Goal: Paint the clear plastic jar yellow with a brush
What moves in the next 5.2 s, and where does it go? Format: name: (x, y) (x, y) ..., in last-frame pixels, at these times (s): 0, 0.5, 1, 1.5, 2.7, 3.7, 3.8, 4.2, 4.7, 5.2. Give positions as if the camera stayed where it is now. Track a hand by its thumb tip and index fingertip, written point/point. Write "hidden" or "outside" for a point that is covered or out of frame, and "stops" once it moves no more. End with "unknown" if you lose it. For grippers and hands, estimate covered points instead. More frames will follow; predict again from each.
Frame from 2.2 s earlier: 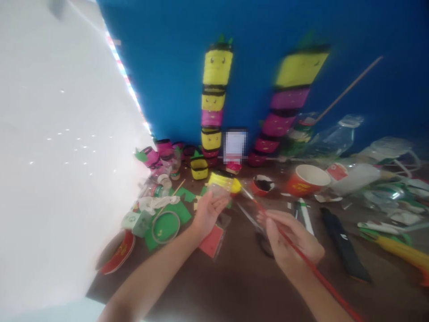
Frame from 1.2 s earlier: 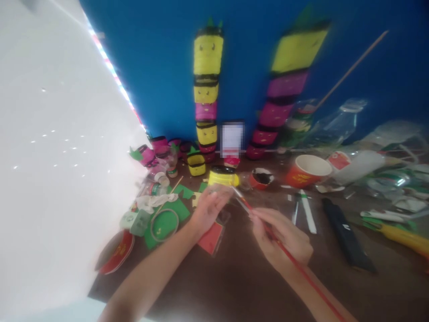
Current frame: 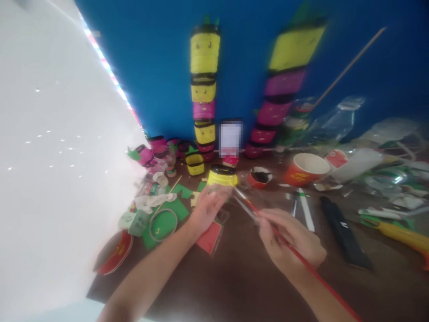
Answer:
long red paintbrush: (291, 248) (289, 246) (290, 247) (290, 248) (300, 245) (304, 238) (307, 239) (295, 249) (291, 250) (288, 251)
right hand: (262, 217)/(258, 215) (262, 217)/(259, 216) (264, 216)/(261, 216) (263, 218)/(261, 218) (269, 218)/(266, 213) (271, 208)/(267, 207) (275, 210)/(271, 207) (266, 220)/(261, 217) (263, 220)/(260, 217) (260, 221)/(256, 221)

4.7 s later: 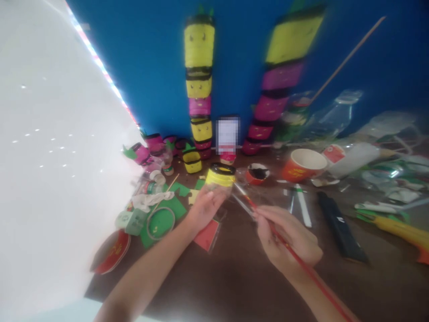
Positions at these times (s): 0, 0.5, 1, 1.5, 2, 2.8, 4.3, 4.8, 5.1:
clear plastic jar with black rim and yellow paint: (220, 180) (219, 178) (204, 176) (204, 176) (205, 176) (218, 178) stops
long red paintbrush: (287, 246) (284, 247) (294, 227) (259, 181) (282, 177) (293, 239) stops
left hand: (213, 192)/(213, 186) (212, 191)/(215, 185) (195, 181)/(206, 180) (196, 182)/(206, 180) (196, 182)/(207, 180) (210, 190)/(214, 183) stops
right hand: (260, 216)/(256, 214) (257, 218)/(252, 218) (259, 200)/(255, 197) (234, 178)/(231, 181) (245, 176)/(244, 179) (264, 212)/(258, 207) (267, 215)/(262, 214) stops

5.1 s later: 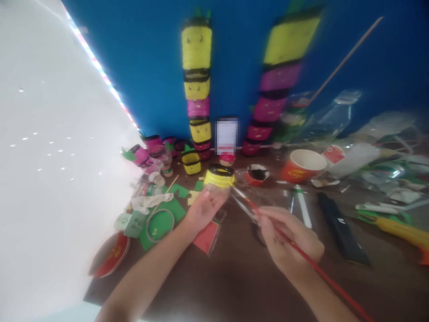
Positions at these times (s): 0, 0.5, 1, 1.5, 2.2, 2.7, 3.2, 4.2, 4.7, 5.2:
long red paintbrush: (292, 244) (298, 242) (298, 238) (299, 237) (298, 243) (308, 244) (304, 242) (308, 237) (305, 229) (310, 231)
right hand: (265, 217)/(260, 216) (266, 216)/(263, 215) (266, 214)/(263, 213) (267, 212)/(264, 211) (265, 217)/(261, 215) (274, 217)/(271, 217) (271, 217)/(268, 218) (276, 214)/(272, 212) (276, 209)/(268, 209) (278, 211)/(271, 209)

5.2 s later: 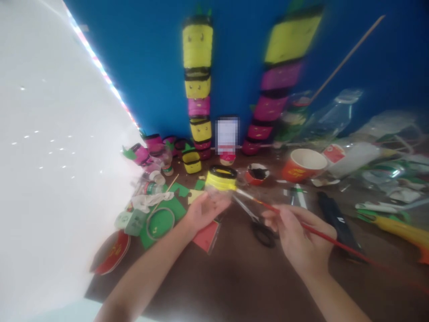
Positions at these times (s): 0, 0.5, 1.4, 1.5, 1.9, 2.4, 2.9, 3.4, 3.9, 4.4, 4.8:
clear plastic jar with black rim and yellow paint: (221, 182) (220, 182) (220, 182) (220, 182) (217, 183) (215, 183) (217, 185) (213, 184) (219, 186) (218, 185) (211, 184)
long red paintbrush: (310, 229) (306, 230) (300, 232) (299, 230) (299, 228) (308, 224) (302, 219) (306, 216) (299, 224) (298, 221) (298, 216)
left hand: (207, 192)/(216, 190) (207, 191)/(216, 188) (203, 188)/(220, 191) (203, 188)/(220, 191) (201, 189)/(220, 193) (199, 190)/(219, 193) (201, 193)/(217, 194) (198, 190)/(217, 192) (201, 192)/(218, 194) (201, 191)/(219, 194) (197, 188)/(217, 192)

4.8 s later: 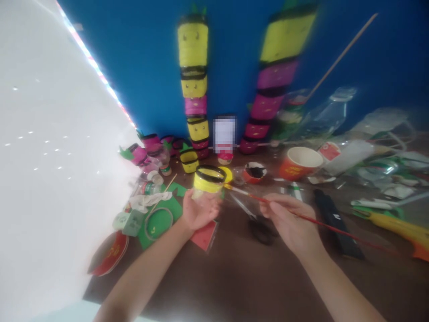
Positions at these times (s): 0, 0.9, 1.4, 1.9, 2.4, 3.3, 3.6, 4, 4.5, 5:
long red paintbrush: (294, 214) (289, 215) (291, 213) (294, 215) (294, 211) (298, 212) (305, 212) (298, 213) (298, 212) (298, 209)
left hand: (195, 188)/(215, 191) (199, 190)/(219, 199) (197, 190)/(216, 194) (197, 190)/(213, 192) (196, 190)/(214, 193) (202, 194)/(211, 190) (198, 188)/(215, 190) (199, 191)/(215, 193) (199, 191)/(216, 192) (199, 190)/(219, 191)
right hand: (268, 203)/(267, 200) (266, 212)/(263, 208) (271, 205)/(267, 203) (272, 204)/(269, 203) (270, 199)/(268, 197) (270, 197)/(268, 198) (280, 199)/(278, 200) (276, 201)/(272, 199) (276, 200)/(272, 199) (275, 198)/(271, 197)

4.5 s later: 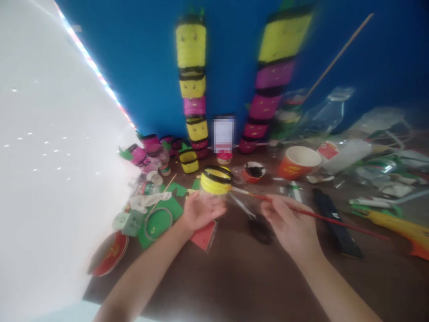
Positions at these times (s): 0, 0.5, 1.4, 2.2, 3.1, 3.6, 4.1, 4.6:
clear plastic jar with black rim and yellow paint: (215, 184) (214, 183) (212, 180) (209, 176) (206, 182) (212, 181) (205, 177) (206, 176)
long red paintbrush: (296, 210) (296, 208) (311, 214) (297, 210) (288, 183) (261, 178) (262, 171) (297, 193)
left hand: (199, 191)/(215, 192) (198, 190)/(218, 191) (207, 193)/(214, 185) (199, 186)/(210, 181) (195, 184)/(212, 182) (198, 186)/(213, 182) (197, 185)/(205, 185) (195, 181)/(211, 181)
right hand: (274, 199)/(270, 198) (274, 197)/(270, 196) (290, 198)/(288, 196) (273, 194)/(269, 189) (246, 176)/(244, 179) (233, 173)/(234, 182) (235, 169)/(237, 180) (268, 178)/(263, 183)

